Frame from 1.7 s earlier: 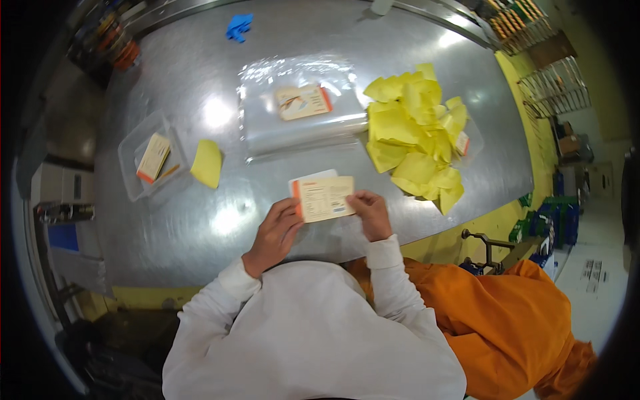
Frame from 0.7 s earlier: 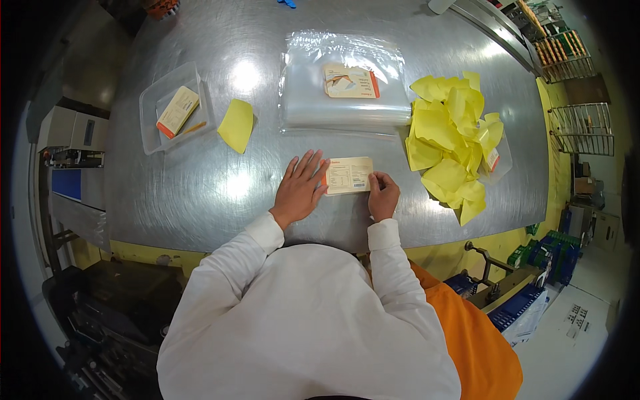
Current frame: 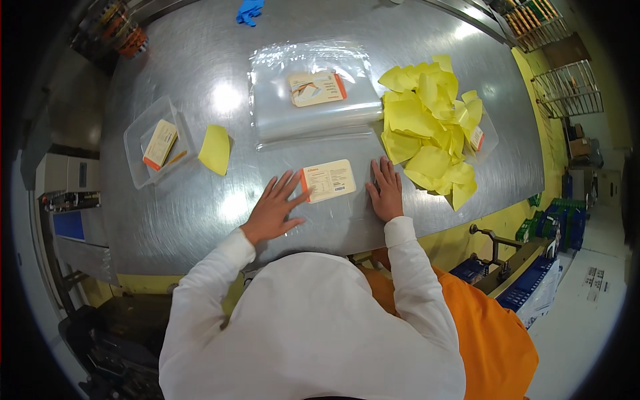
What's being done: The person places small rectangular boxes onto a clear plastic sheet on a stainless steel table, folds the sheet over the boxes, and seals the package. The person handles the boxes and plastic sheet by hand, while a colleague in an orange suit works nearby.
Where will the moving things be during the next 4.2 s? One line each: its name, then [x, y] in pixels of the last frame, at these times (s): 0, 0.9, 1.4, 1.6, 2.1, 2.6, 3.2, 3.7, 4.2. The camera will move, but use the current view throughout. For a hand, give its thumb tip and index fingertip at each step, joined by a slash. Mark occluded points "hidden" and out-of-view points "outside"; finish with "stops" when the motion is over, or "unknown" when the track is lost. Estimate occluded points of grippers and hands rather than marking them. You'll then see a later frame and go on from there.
cream label card with orange stripe: hidden hidden hidden [160, 144] [158, 136] [150, 138] [296, 165] [308, 169] [300, 163]
clear plastic bag: [328, 187] [312, 103] hidden hidden hidden hidden hidden hidden hidden
left hand: [302, 219]/[309, 188] [272, 84]/[276, 91] [302, 153]/[300, 157] [256, 71]/[257, 75] [169, 143]/[151, 128] [160, 146]/[138, 134] [299, 162]/[288, 150] [313, 179]/[312, 172] [324, 188]/[321, 179]
right hand: [369, 185]/[374, 161] [395, 172]/[391, 166] [331, 175]/[328, 183] [338, 197]/[334, 204] [339, 225]/[334, 232] [341, 220]/[335, 224] [319, 191]/[318, 191] [335, 190]/[333, 186] [329, 193]/[325, 189]

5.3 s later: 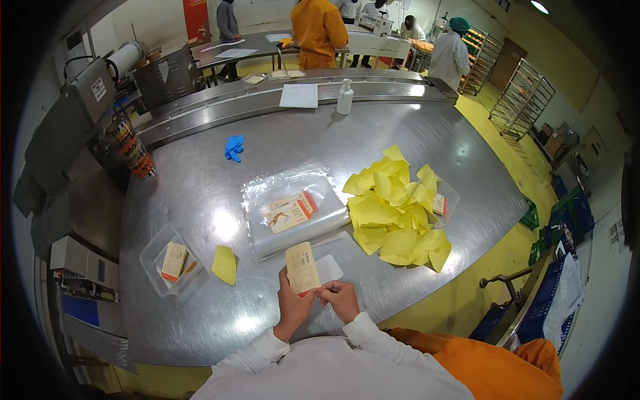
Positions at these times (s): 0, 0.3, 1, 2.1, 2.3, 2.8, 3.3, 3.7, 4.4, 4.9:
cream label card with orange stripe: [302, 268] [311, 281] [317, 279] [323, 275] [320, 274] [321, 274] [320, 275] [320, 275] hidden hidden
clear plastic bag: [325, 270] [325, 270] [325, 270] [325, 270] [325, 270] [325, 270] [325, 270] [322, 279] [294, 214] hidden
left hand: [318, 286]/[296, 266] [311, 286]/[307, 279] [301, 299]/[300, 296] [314, 301]/[293, 267] [313, 295]/[298, 269] [313, 294]/[302, 271] [312, 311]/[312, 288] [299, 303]/[303, 296] [245, 225]/[234, 222] [268, 237]/[244, 232]
right hand: [318, 291]/[318, 292] [316, 289]/[315, 289] [342, 276]/[338, 278] [343, 266]/[344, 267] [342, 267]/[344, 266] [342, 256]/[346, 251] [362, 271]/[364, 253] [383, 267]/[383, 259] [374, 264]/[372, 259] [322, 212]/[345, 200]

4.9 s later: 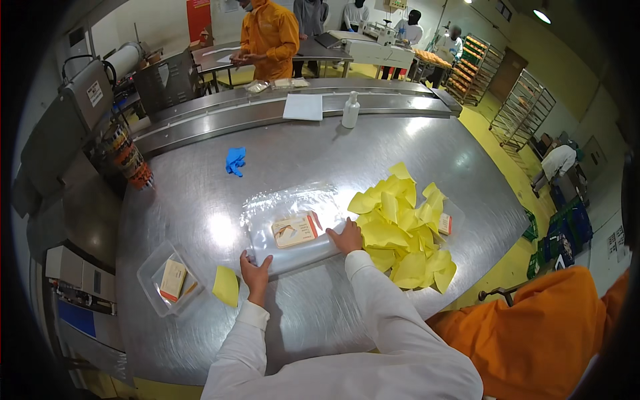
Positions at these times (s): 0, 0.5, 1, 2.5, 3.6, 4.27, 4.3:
stack of labelled clear plastic bags: [296, 228] [302, 257] [309, 292] [292, 317] [287, 333] [327, 329] [324, 328]
left hand: [271, 256]/[245, 249] [270, 283]/[254, 285] [267, 321]/[256, 316] [251, 324]/[243, 319] [241, 309]/[225, 313] [278, 292]/[273, 279] [278, 296]/[273, 280]
right hand: [327, 231]/[350, 218] [342, 260]/[359, 256] [351, 313]/[371, 295] [299, 296]/[311, 281] [293, 330]/[310, 316] [341, 327]/[349, 322] [345, 327]/[349, 324]

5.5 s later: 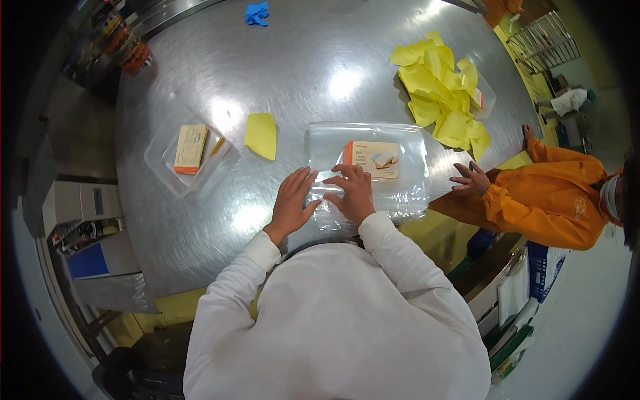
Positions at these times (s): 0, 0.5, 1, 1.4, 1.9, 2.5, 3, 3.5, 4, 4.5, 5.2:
left hand: [319, 202]/[316, 173] [322, 196]/[326, 171] [331, 181]/[331, 176] [332, 188]/[331, 182] [335, 181]/[334, 167] [330, 190]/[328, 186] [321, 200]/[330, 188] [332, 196]/[336, 190] [332, 190]/[330, 187] [324, 206]/[331, 192] [323, 207]/[324, 197]
right hand: [329, 195]/[329, 185] [348, 167]/[343, 174] [348, 185]/[351, 183] [362, 172]/[368, 173] [358, 179]/[360, 168] [347, 191]/[346, 184] [357, 178]/[359, 171] [361, 176]/[367, 172] [345, 197]/[344, 185] [360, 181]/[363, 172] [356, 186]/[357, 181]

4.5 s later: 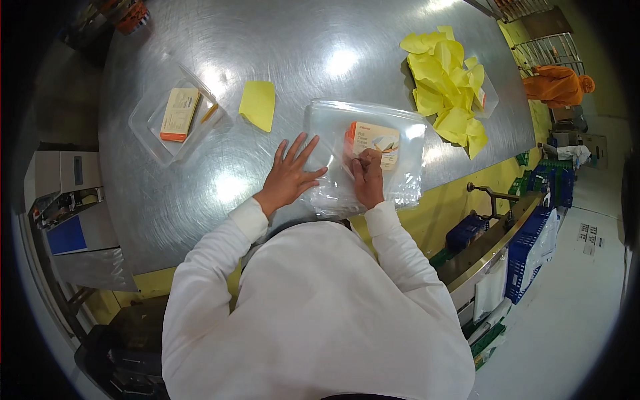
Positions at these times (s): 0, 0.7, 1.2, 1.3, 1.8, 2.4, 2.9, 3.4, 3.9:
left hand: [316, 185]/[325, 171] [315, 186]/[317, 176] [322, 178]/[323, 172] [315, 186]/[319, 178] [318, 162]/[319, 148] [325, 171]/[323, 166] [318, 183]/[326, 172] [320, 182]/[324, 169] [325, 178]/[329, 173]
right hand: [355, 163]/[359, 155] [351, 167]/[352, 162] [337, 192]/[337, 173] [336, 192]/[336, 173] [341, 177]/[345, 168] [340, 181]/[339, 173] [345, 172]/[347, 163] [348, 170]/[351, 156] [348, 176]/[347, 153]

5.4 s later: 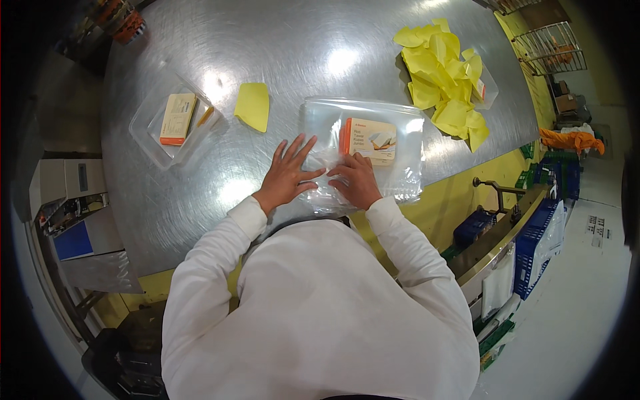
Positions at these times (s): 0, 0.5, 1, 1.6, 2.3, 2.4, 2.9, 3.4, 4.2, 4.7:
left hand: [314, 186]/[323, 173] [318, 168]/[317, 161] [319, 181]/[324, 173] [317, 186]/[325, 175] [319, 181]/[319, 169] [319, 189]/[323, 174] [326, 170]/[320, 168] [318, 188]/[323, 176] [315, 192]/[324, 176] [332, 169]/[330, 166]
right hand: [333, 187]/[333, 177] [338, 177]/[338, 170] [346, 174]/[341, 166] [351, 167]/[354, 161] [352, 169]/[358, 157] [354, 167]/[360, 157] [351, 175]/[342, 163] [356, 168]/[357, 153] [357, 166]/[368, 146] [355, 168]/[362, 147]

